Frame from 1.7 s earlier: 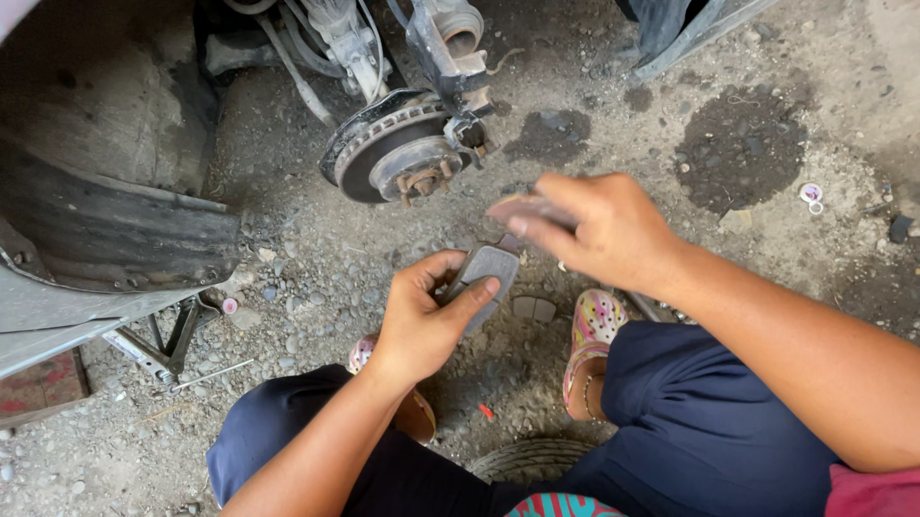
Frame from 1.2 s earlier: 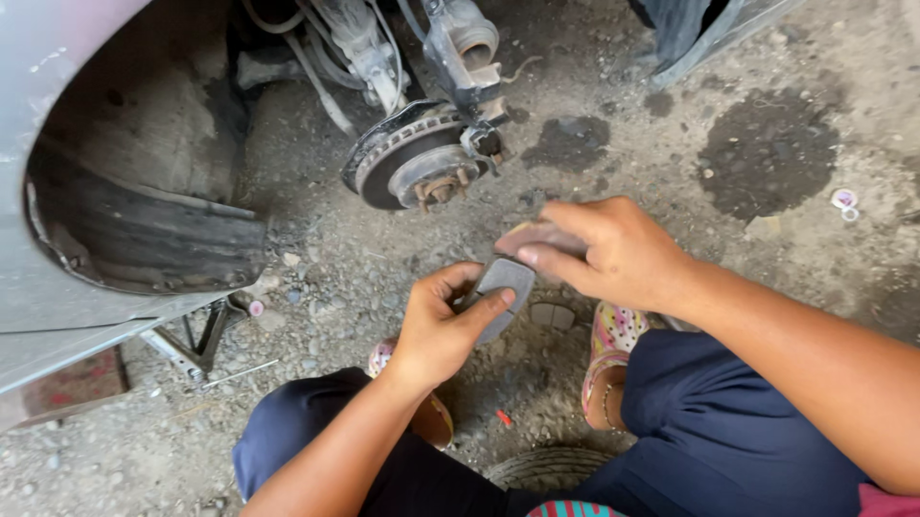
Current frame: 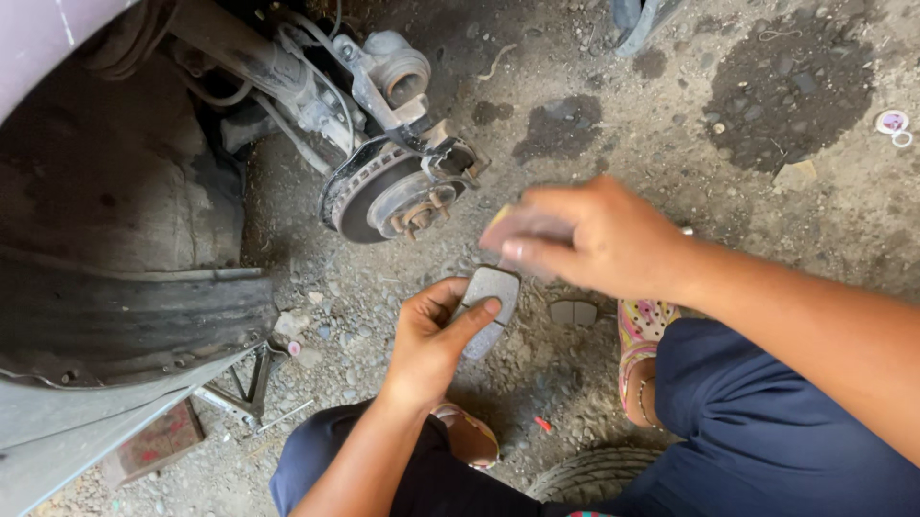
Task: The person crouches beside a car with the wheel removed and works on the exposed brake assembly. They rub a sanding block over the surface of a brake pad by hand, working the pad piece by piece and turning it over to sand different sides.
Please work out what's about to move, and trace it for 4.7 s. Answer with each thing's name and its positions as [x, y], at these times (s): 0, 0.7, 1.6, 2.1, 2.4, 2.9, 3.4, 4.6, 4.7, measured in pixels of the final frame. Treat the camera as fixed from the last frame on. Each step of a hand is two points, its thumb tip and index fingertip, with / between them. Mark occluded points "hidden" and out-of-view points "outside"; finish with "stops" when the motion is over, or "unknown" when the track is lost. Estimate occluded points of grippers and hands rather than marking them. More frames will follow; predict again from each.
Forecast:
gray brake pad: [486, 309] [476, 320] [451, 325] [454, 327] [441, 331] [388, 306] [410, 334] [408, 326] [400, 326]
reddish-brown sanding block: [520, 234] [504, 255] [489, 281] [475, 287] [474, 297] [485, 294] [439, 336] [441, 331] [452, 305]
left hand: [493, 307]/[497, 297] [482, 320]/[485, 311] [459, 328]/[460, 312] [463, 331]/[462, 316] [451, 335]/[449, 316] [402, 316]/[396, 300] [430, 333]/[413, 318] [423, 331]/[402, 320] [416, 326]/[393, 316]
right hand: [505, 246]/[492, 233] [496, 267]/[481, 252] [483, 298]/[504, 276] [474, 303]/[499, 283] [475, 312]/[505, 295] [485, 299]/[511, 287] [477, 333]/[426, 313] [460, 331]/[428, 316] [458, 287]/[423, 292]

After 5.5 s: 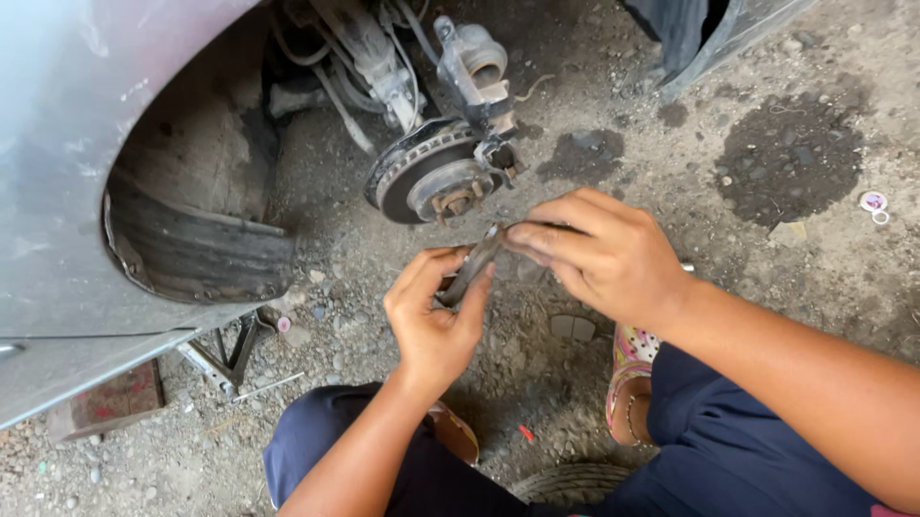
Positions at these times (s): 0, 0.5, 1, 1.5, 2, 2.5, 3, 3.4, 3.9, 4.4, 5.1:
gray brake pad: [471, 266] [477, 267] [473, 262] [468, 261] [474, 264] [461, 251] [464, 262] [504, 281] [506, 280] [449, 241] [482, 266]
reddish-brown sanding block: [526, 246] [521, 273] [517, 252] [525, 238] [518, 260] [531, 217] [534, 222] [539, 227] [546, 227] [568, 212] [579, 185]
left hand: [485, 271]/[469, 260] [484, 270]/[469, 256] [485, 268]/[471, 251] [484, 264]/[466, 254] [481, 261]/[464, 252] [479, 254]/[463, 246] [479, 261]/[460, 249] [506, 290]/[497, 279] [509, 282]/[504, 274] [436, 239]/[428, 230] [471, 266]/[467, 249]
right hand: [535, 262]/[509, 246] [531, 262]/[510, 241] [534, 261]/[512, 242] [533, 254]/[510, 232] [528, 255]/[512, 229] [536, 229]/[514, 208] [542, 238]/[526, 215] [540, 234]/[546, 219] [543, 227]/[551, 213] [556, 208]/[573, 199] [560, 176]/[594, 185]

